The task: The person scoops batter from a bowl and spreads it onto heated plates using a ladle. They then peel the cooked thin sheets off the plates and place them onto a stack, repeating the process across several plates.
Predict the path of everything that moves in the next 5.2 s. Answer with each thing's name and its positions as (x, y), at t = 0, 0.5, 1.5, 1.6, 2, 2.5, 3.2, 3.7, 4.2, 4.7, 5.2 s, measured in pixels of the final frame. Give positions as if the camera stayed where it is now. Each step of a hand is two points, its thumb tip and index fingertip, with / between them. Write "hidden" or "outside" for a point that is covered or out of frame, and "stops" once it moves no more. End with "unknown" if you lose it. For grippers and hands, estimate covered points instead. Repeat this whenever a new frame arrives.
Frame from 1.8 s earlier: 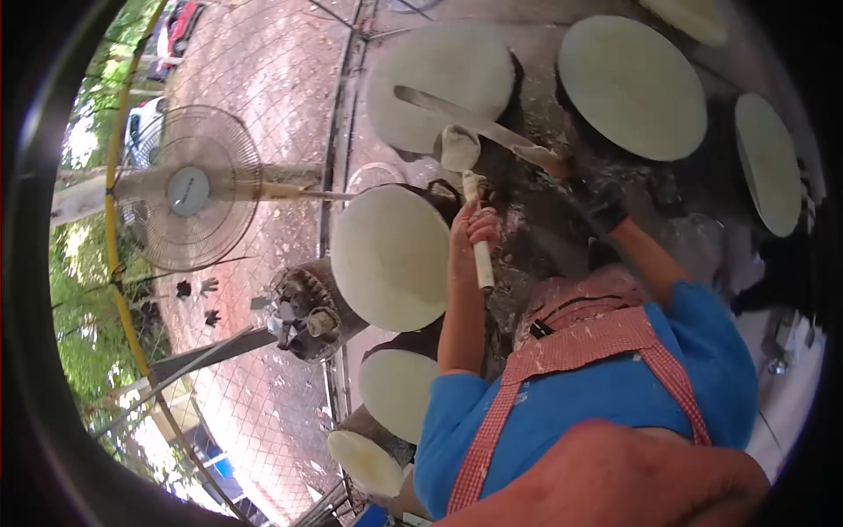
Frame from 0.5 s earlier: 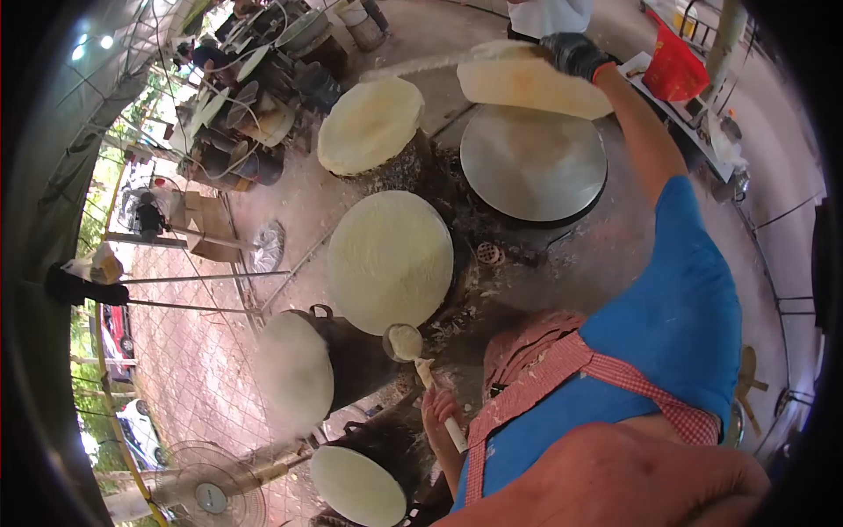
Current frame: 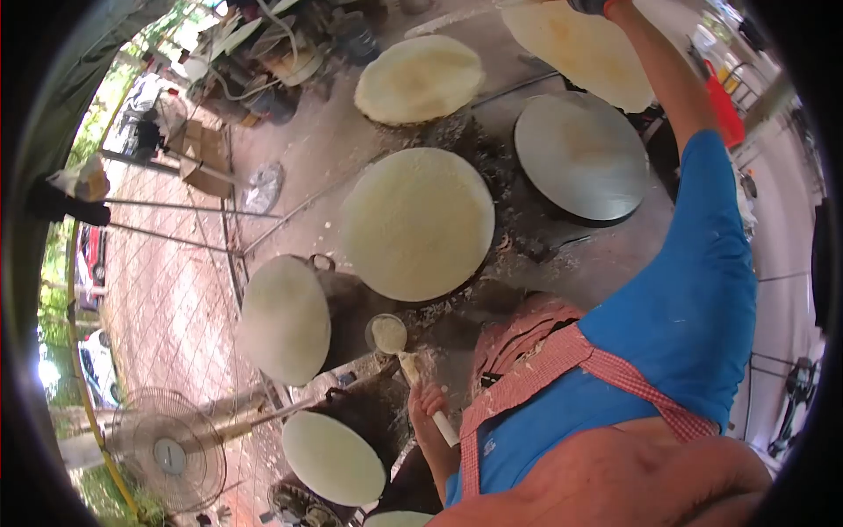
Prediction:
ladle with pale handle: (410, 369) (424, 352) (476, 406) (484, 419) (557, 461) (676, 482) (673, 479) hidden outside (642, 281) (569, 139)
long flat wooden spatula: hidden hidden (448, 134) (451, 181) (455, 405) (576, 492) (647, 471) outside (621, 505) (653, 219) (642, 141)
thin round pale cooked sheet: (580, 46) (410, 48) (413, 83) stops
left hand: (417, 381)/(420, 394) (438, 371)/(441, 366) (480, 411)/(482, 405) (482, 418)/(485, 413) (571, 452)/(574, 449) (687, 464)/(677, 475) (673, 478)/(677, 474) unknown
right hand: outside outside (465, 152)/(467, 144) (471, 233)/(463, 217) (513, 339)/(498, 333) (559, 452)/(554, 452) (648, 457)/(637, 457) outside (657, 443)/(650, 443) (698, 231)/(700, 223) (676, 190)/(671, 178)

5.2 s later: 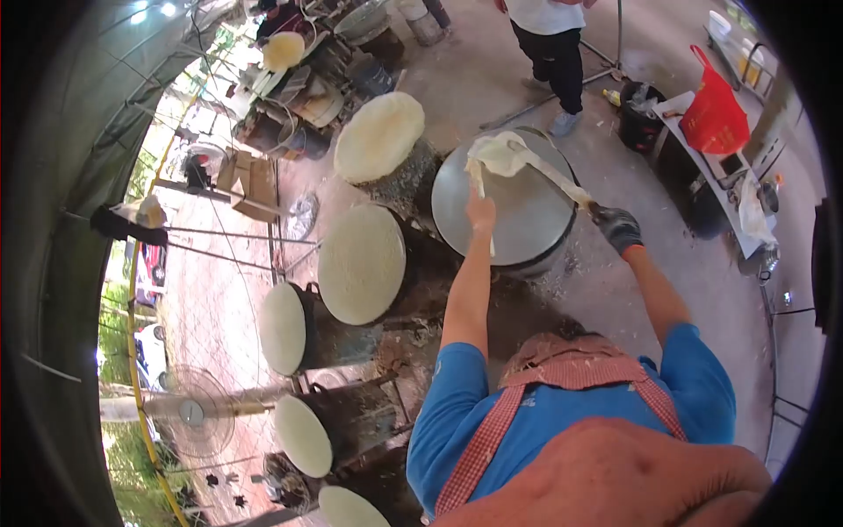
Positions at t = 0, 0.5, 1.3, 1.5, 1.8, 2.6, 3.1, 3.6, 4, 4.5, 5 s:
ladle with pale handle: (478, 184) (428, 198) (424, 331) (439, 333) (450, 341) (460, 362) (468, 378) (448, 387) (433, 399) (426, 421) (451, 394)
long flat wooden spatula: (553, 174) (514, 164) (485, 194) (524, 171) (533, 156) (504, 195) (514, 205) (604, 232) (507, 268) (541, 238) (551, 197)
left hand: (489, 200)/(473, 182) (441, 212)/(419, 195) (442, 353)/(429, 337) (456, 354)/(446, 339) (467, 357)/(457, 344) (476, 374)/(472, 374) (478, 388)/(479, 394) (456, 397)/(453, 405) (433, 415)/(433, 426) (431, 445)/(436, 452) (453, 412)/(452, 424)
right hand: (602, 224)/(598, 210) (542, 197)/(554, 197) (538, 224)/(540, 222) (551, 189)/(548, 194) (551, 183)/(549, 188) (552, 179)/(544, 183) (559, 179)/(556, 180) (653, 243)/(650, 238) (549, 312)/(548, 301) (564, 284)/(566, 279) (578, 241)/(581, 233)

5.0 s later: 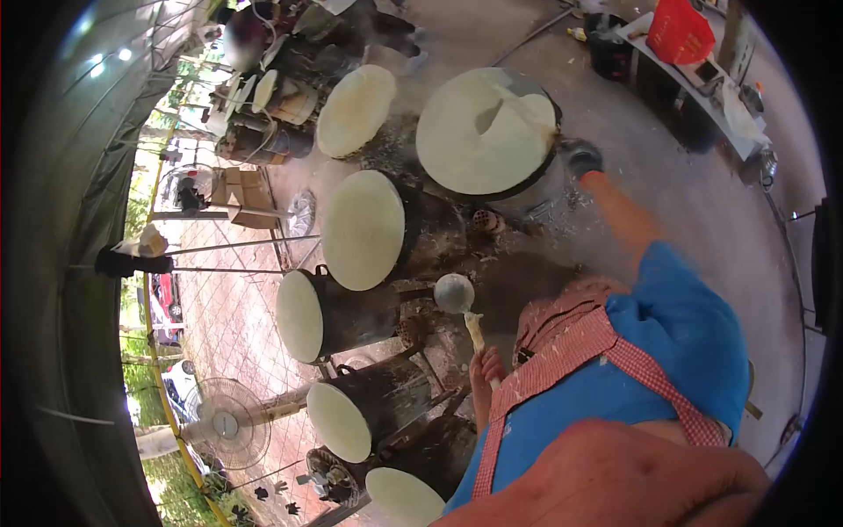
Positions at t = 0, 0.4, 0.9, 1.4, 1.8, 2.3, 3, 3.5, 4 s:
ladle with pale handle: (474, 331) (494, 299) (494, 297) (463, 316) (453, 307) (442, 201) (439, 274) (440, 402) (486, 470)
long flat wooden spatula: (529, 116) (531, 111) (509, 68) (516, 150) (516, 124) (563, 124) (453, 208) (379, 309) (402, 414)
left hand: (481, 350)/(481, 363) (495, 316)/(495, 328) (500, 313)/(501, 318) (472, 330)/(474, 340) (456, 318)/(458, 326) (458, 197)/(456, 203) (443, 281)/(445, 275) (444, 398)/(447, 398) (493, 469)/(497, 468)
right hand: (567, 152)/(569, 145) (554, 141)/(558, 135) (544, 87)/(549, 97) (561, 191)/(557, 172) (548, 128)/(557, 130) (587, 143)/(592, 145) (531, 230)/(522, 209) (430, 276)/(427, 275) (421, 373)/(421, 368)

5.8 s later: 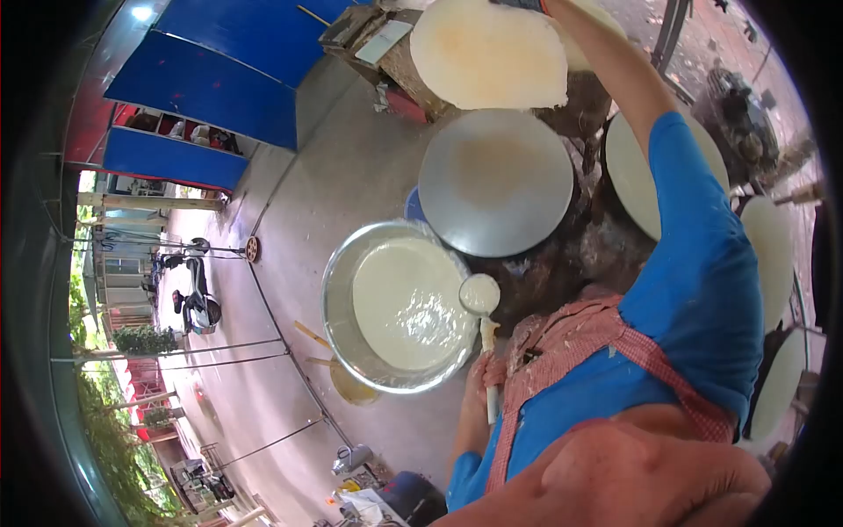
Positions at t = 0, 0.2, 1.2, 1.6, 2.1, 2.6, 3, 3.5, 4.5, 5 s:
ladle with pale handle: hidden hidden (459, 316) (420, 348) (333, 372) (274, 411) (321, 373) (463, 240) (435, 244) (434, 274)
long flat wooden spatula: hidden hidden (496, 69) (429, 302) (405, 323) (323, 315) (395, 311) (601, 207) (501, 144) (528, 156)

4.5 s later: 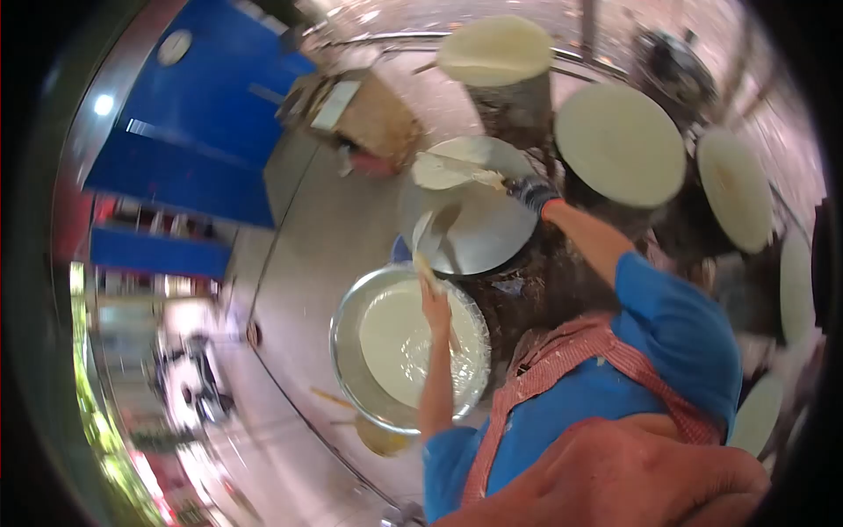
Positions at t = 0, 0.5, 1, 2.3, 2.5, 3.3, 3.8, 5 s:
ladle with pale handle: (428, 274) (434, 303) (441, 307) (473, 380) (476, 387) (461, 416) (463, 439) (501, 387)
long flat wooden spatula: (464, 167) (490, 170) (455, 202) (480, 231) (441, 201) (497, 274) (525, 228) (476, 213)
left hand: (442, 292)/(420, 274) (453, 330)/(429, 314) (465, 327)/(435, 315) (508, 389)/(475, 388) (509, 395)/(480, 397) (491, 436)/(466, 424) (491, 454)/(479, 441) (511, 404)/(512, 413)
right hand: (515, 194)/(518, 188) (522, 209)/(521, 193) (520, 209)/(512, 205) (518, 177)/(519, 183) (504, 171)/(507, 178) (556, 296)/(555, 292) (559, 266)/(560, 261) (529, 220)/(533, 213)

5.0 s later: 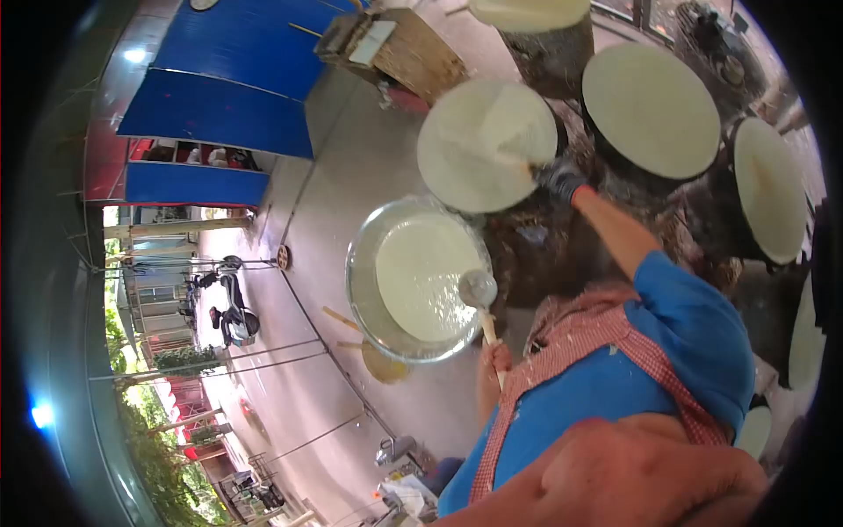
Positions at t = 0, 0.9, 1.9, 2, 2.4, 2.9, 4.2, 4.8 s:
ladle with pale handle: (489, 327) (448, 271) (454, 328) (446, 342) (447, 361) (538, 275) (617, 212) (683, 291)
long flat wooden spatula: (490, 153) (526, 119) (490, 252) (486, 251) (458, 293) (591, 211) (715, 184) (719, 190)
left hand: (496, 346)/(495, 356) (449, 288)/(452, 299) (453, 329)/(454, 344) (447, 342)/(451, 357) (453, 355)/(454, 368) (542, 276)/(539, 288) (602, 230)/(603, 245) (673, 304)/(682, 300)
right hand: (542, 165)/(549, 160) (576, 153)/(575, 147) (548, 275)/(549, 260) (547, 266)/(547, 256) (530, 291)/(528, 282) (649, 268)/(646, 259) (718, 263)/(721, 253) (745, 254)/(752, 240)

